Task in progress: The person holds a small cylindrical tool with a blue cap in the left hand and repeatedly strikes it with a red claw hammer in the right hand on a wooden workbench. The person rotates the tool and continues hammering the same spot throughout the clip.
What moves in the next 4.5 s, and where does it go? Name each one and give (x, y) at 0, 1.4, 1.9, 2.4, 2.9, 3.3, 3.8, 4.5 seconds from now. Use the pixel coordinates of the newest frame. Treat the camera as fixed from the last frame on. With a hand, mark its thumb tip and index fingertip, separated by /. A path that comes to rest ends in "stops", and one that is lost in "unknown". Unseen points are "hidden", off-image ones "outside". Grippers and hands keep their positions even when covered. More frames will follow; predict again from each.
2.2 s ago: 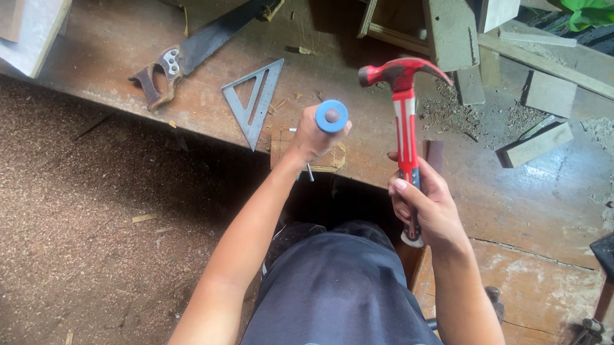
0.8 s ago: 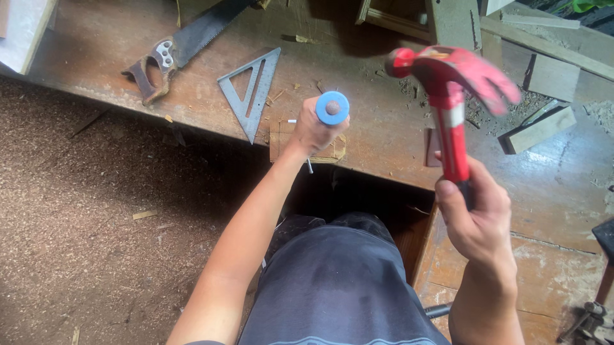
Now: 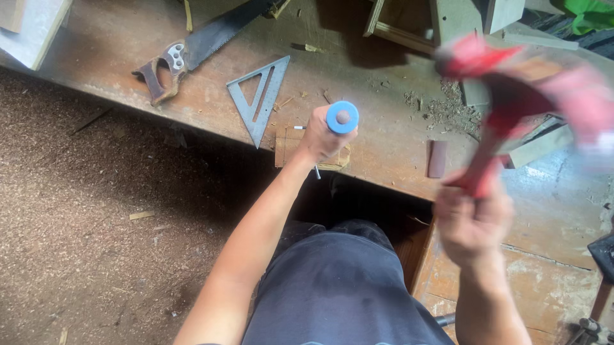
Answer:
chisel with blue cap: (342, 118) (341, 122) (340, 118) (331, 135) (329, 140) (325, 140) (324, 137) (320, 132)
red claw hammer: (499, 129) (417, 99) (458, 93) (443, 99) (434, 123) (407, 118) (380, 135) (455, 107)
left hand: (355, 127)/(348, 130) (355, 129)/(349, 130) (354, 126)/(345, 129) (347, 141)/(342, 142) (345, 144)/(340, 146) (344, 146)/(340, 143) (340, 143)/(334, 143) (339, 138)/(328, 144)
right hand: (448, 185)/(445, 178) (405, 178)/(401, 135) (443, 142)/(455, 145) (463, 139)/(466, 140) (456, 148)/(461, 152) (438, 153)/(442, 157) (453, 159)/(455, 159) (472, 136)/(493, 144)

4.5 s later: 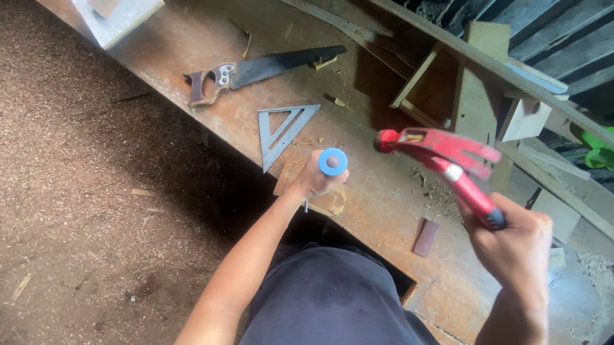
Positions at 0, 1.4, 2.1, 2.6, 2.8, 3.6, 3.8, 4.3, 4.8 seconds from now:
chisel with blue cap: (332, 162) (283, 142) (337, 159) (336, 156) (336, 156) (339, 158) (336, 163) (330, 164) (328, 173)
red claw hammer: (451, 172) (433, 155) (428, 154) (457, 162) (399, 166) (390, 164) (409, 149) (418, 167) (376, 191)
left hand: (347, 172)/(336, 175) (308, 151)/(305, 154) (351, 165)/(339, 170) (350, 165)/(338, 169) (351, 166)/(340, 167) (350, 169)/(342, 169) (349, 169)/(339, 170) (344, 170)/(338, 169) (338, 175)/(335, 173)
right hand: (460, 200)/(476, 213) (442, 191)/(455, 194) (439, 190)/(450, 190) (446, 189)/(456, 193) (429, 191)/(440, 199) (433, 187)/(443, 196) (421, 181)/(431, 188) (423, 198)/(434, 206) (410, 218)/(420, 228)

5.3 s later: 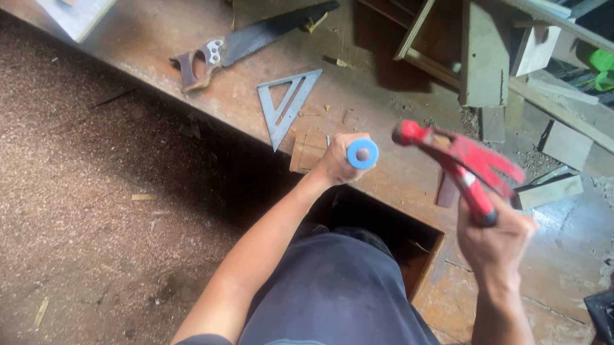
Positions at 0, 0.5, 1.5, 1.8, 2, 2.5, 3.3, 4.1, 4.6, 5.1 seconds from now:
chisel with blue cap: (362, 154) (360, 144) (355, 143) (355, 138) (339, 129) (356, 139) (355, 141) (301, 103) (363, 130) (356, 132)
red claw hammer: (464, 176) (497, 173) (407, 161) (432, 159) (435, 157) (456, 159) (408, 163) (469, 150) (458, 152) (515, 168)
left hand: (374, 157)/(366, 157) (373, 153)/(365, 151) (371, 151)/(374, 140) (369, 149)/(364, 146) (360, 137)/(351, 143) (371, 147)/(365, 147) (372, 149)/(365, 146) (327, 114)/(322, 117) (376, 139)/(365, 145) (371, 139)/(360, 146)
right hand: (463, 193)/(468, 199) (466, 197)/(475, 224) (445, 196)/(451, 204) (457, 200)/(461, 201) (459, 199)/(463, 200) (468, 196)/(474, 207) (453, 193)/(462, 198) (460, 190)/(471, 201) (456, 191)/(464, 192) (489, 194)/(494, 216)

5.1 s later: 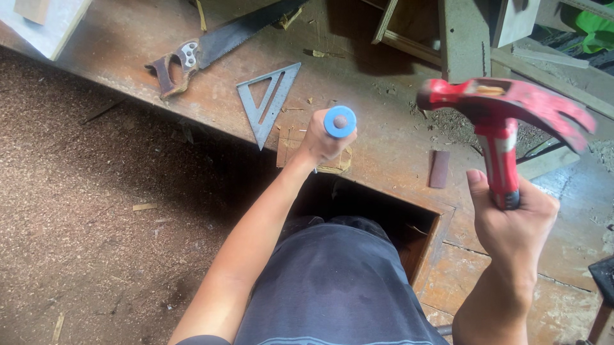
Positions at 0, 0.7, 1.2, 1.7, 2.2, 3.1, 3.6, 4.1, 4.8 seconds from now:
red claw hammer: (498, 144) (406, 126) (403, 128) (388, 143) (405, 132) (507, 140) (469, 122) (442, 137) (461, 111)
right hand: (474, 172)/(481, 194) (449, 173)/(455, 176) (449, 158)/(455, 161) (436, 167)/(443, 174) (458, 164)/(469, 172) (460, 156)/(475, 188) (470, 165)/(462, 176) (431, 168)/(442, 173) (460, 164)/(458, 175)

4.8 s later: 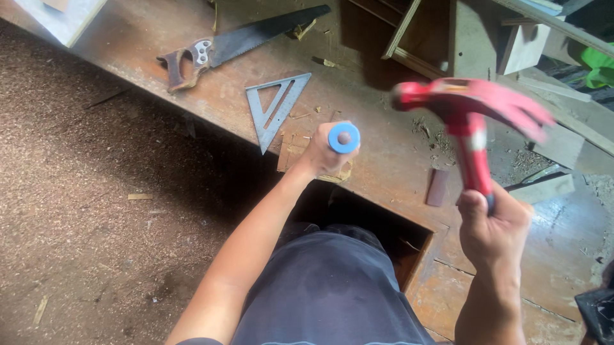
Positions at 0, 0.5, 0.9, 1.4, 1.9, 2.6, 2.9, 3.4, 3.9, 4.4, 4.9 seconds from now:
chisel with blue cap: (343, 138) (342, 136) (339, 135) (342, 133) (342, 135) (347, 126) (365, 142) (312, 113) (296, 98) (271, 133) (265, 164)
red claw hammer: (471, 139) (500, 158) (445, 147) (483, 157) (476, 178) (372, 168) (404, 156) (419, 152) (424, 149) (376, 134) (329, 121)
left hand: (356, 148)/(350, 145) (356, 146)/(350, 145) (356, 143)/(350, 142) (356, 142)/(350, 142) (356, 143)/(352, 142) (361, 135)/(357, 140) (378, 146)/(378, 138) (336, 123)/(330, 129) (314, 105)/(314, 102) (296, 123)/(289, 127) (288, 148)/(282, 150)
right hand: (467, 190)/(463, 200) (477, 194)/(480, 200) (445, 185)/(461, 187) (474, 198)/(477, 206) (469, 209)/(476, 209) (394, 199)/(410, 207) (410, 193)/(422, 200) (423, 191)/(428, 199) (428, 189)/(431, 200) (377, 173)/(390, 188) (326, 159)/(351, 158)

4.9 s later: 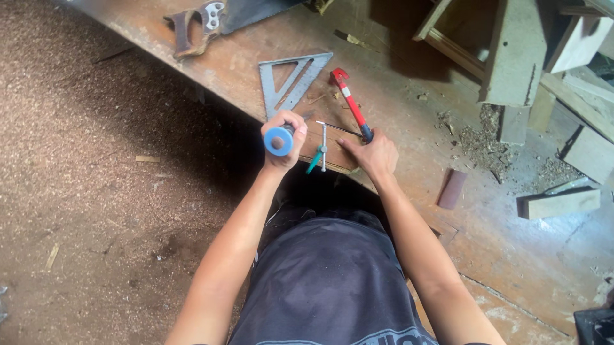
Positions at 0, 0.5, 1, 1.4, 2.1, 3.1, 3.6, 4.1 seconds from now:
chisel with blue cap: (278, 142) (275, 144) (280, 141) (284, 142) (294, 119) (313, 91) (332, 87) (330, 128)
red claw hammer: (350, 101) (352, 98) (343, 92) (359, 93) (360, 96) (366, 113) (369, 113) (374, 111)
left hand: (304, 127)/(297, 129) (301, 129)/(295, 131) (306, 129)/(300, 131) (308, 125)/(303, 127) (319, 107)/(311, 111) (332, 107)/(324, 104) (353, 98)/(337, 102) (364, 136)/(355, 138)
right hand: (342, 141)/(368, 142) (343, 136)/(365, 144) (336, 134)/(363, 136) (354, 126)/(367, 136) (349, 142)/(366, 141) (340, 152)/(366, 149) (356, 144)/(368, 149) (372, 141)/(374, 149)

